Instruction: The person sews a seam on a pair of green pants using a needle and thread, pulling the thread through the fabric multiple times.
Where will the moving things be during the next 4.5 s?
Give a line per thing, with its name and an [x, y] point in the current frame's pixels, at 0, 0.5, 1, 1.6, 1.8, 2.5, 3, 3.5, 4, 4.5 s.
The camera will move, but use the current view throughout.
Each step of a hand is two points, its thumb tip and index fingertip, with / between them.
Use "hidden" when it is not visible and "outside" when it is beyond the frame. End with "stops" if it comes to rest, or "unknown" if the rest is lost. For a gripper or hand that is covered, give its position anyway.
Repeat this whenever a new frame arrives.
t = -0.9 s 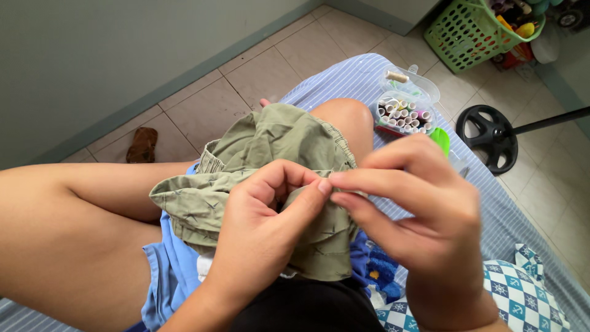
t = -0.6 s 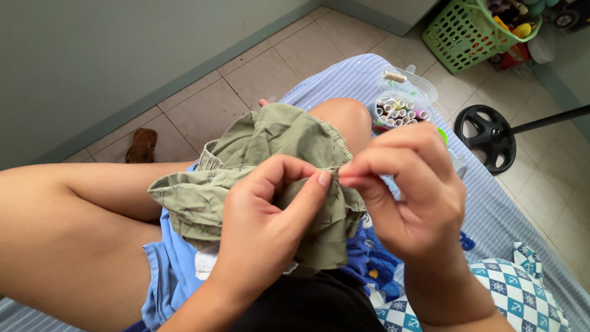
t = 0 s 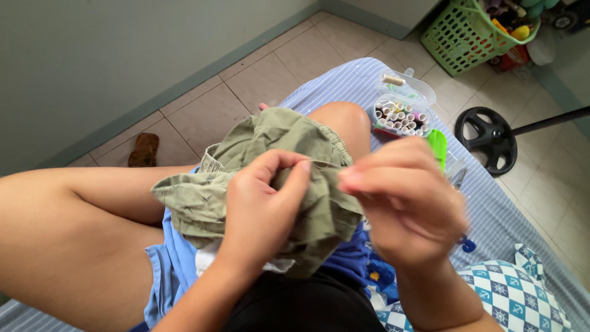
sewing needle with thread: [339, 172] [442, 174] [387, 179] [324, 184] [323, 184] [323, 181] [320, 185] [328, 194] [323, 183] [332, 179]
left hand: [310, 168]/[311, 170] [300, 184]/[311, 179] [298, 181]/[313, 176] [307, 203]/[305, 198] [308, 200]/[300, 196] [314, 206]/[304, 198] [306, 200]/[298, 194] [313, 199]/[312, 201] [309, 185]/[310, 192] [314, 188]/[318, 190]
right hand: [344, 176]/[346, 173] [568, 131]/[546, 136] [580, 178]/[565, 176] [349, 204]/[341, 193] [344, 198]/[342, 186] [338, 190]/[341, 178] [337, 186]/[337, 180] [344, 190]/[340, 188] [332, 185]/[329, 173] [340, 180]/[339, 177]

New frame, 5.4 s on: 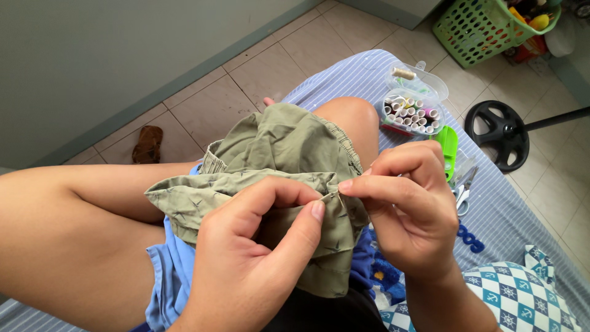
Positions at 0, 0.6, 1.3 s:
sewing needle with thread: [332, 192] [318, 180] [323, 183]
left hand: [318, 212]/[315, 209] [318, 192]/[309, 187] [303, 188]/[295, 183]
right hand: [354, 190]/[349, 184] [342, 187]/[327, 176] [338, 182]/[337, 175]

